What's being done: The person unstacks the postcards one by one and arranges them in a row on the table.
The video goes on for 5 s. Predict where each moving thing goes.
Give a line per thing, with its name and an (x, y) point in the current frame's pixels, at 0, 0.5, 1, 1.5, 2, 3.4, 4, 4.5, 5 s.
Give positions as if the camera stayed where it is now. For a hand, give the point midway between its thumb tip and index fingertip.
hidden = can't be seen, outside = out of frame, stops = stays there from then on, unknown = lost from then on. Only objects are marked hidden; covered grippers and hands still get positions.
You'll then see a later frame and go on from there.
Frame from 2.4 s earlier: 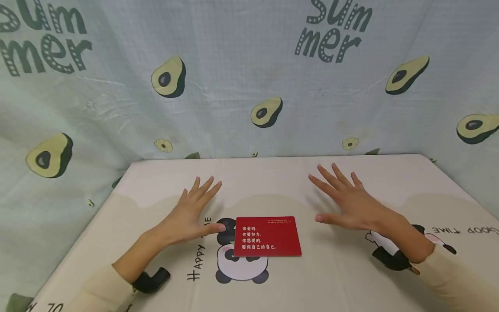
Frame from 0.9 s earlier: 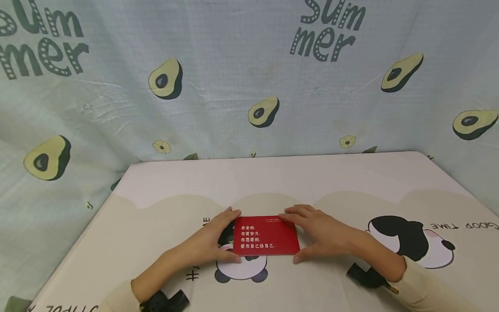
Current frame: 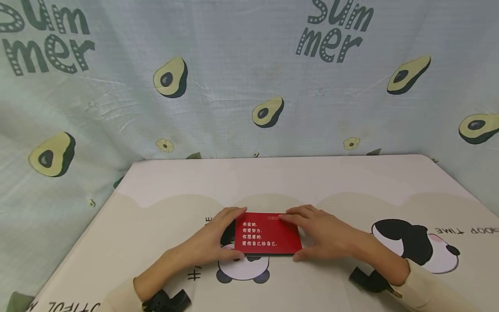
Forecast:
red postcard with four lines of small white text: (268, 233) (260, 210) (244, 191) (233, 180) (221, 173) (195, 179) (195, 184) stops
left hand: (243, 231) (236, 212) (219, 193) (207, 182) (199, 173) (183, 180) (182, 184) stops
right hand: (283, 237) (277, 215) (263, 198) (254, 186) (242, 177) (211, 180) (209, 185) stops

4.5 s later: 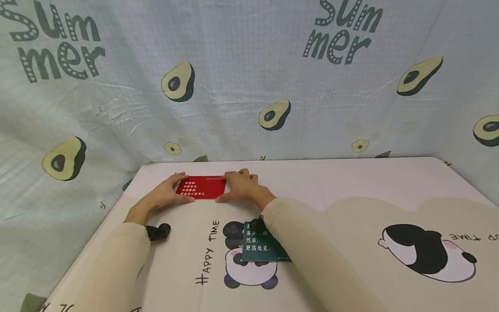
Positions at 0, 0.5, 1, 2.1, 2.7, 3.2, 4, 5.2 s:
green postcard with four lines of small white text: (267, 243) (267, 243) (267, 243) (267, 243) (267, 243) (280, 242) (280, 243) (278, 223)
left hand: (188, 187) (188, 186) (187, 187) (205, 179) (245, 223) (253, 240) (251, 242) (248, 226)
right hand: (216, 189) (216, 189) (216, 189) (235, 195) (270, 224) (287, 242) (287, 243) (289, 227)

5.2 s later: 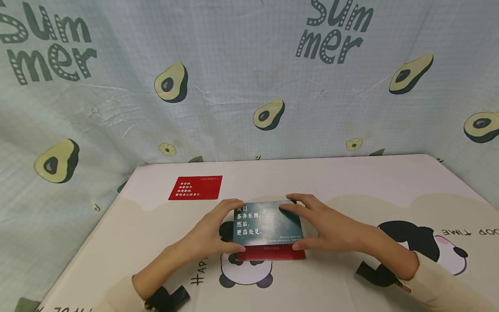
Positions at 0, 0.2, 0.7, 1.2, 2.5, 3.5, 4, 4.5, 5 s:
green postcard with four lines of small white text: (267, 223) (266, 218) (262, 203) (256, 189) (247, 187) stops
left hand: (243, 226) (241, 221) (238, 208) (232, 191) (227, 188) stops
right hand: (283, 226) (284, 224) (281, 209) (275, 195) (261, 190) stops

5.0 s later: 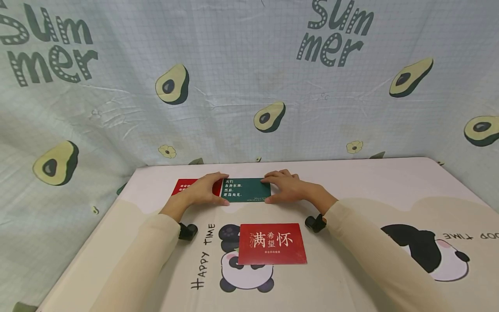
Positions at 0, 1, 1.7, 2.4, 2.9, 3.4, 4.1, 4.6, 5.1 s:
left hand: (226, 189) (226, 189) (226, 181) (244, 221) (248, 237) (247, 239) (249, 241) stops

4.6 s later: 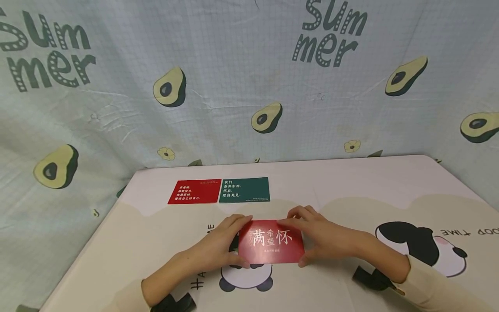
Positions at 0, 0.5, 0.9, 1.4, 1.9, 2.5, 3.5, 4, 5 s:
red postcard with large white characters: (271, 241) (271, 242) (271, 236) (278, 212) (289, 192) (298, 184) (296, 187) stops
left hand: (250, 241) (251, 242) (250, 236) (255, 216) (264, 195) (273, 187) stops
right hand: (284, 244) (284, 243) (283, 241) (292, 217) (303, 197) (310, 188) (306, 189) stops

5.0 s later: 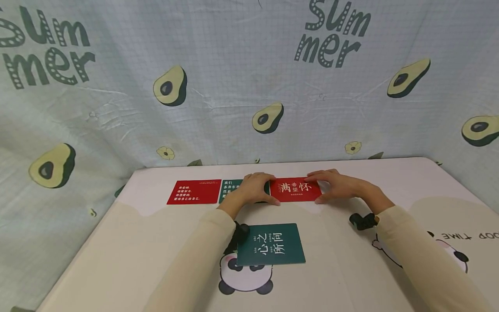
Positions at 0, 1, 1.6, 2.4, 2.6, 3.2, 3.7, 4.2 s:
right hand: (307, 192) (307, 190) (309, 186) (287, 230) (284, 238) stops

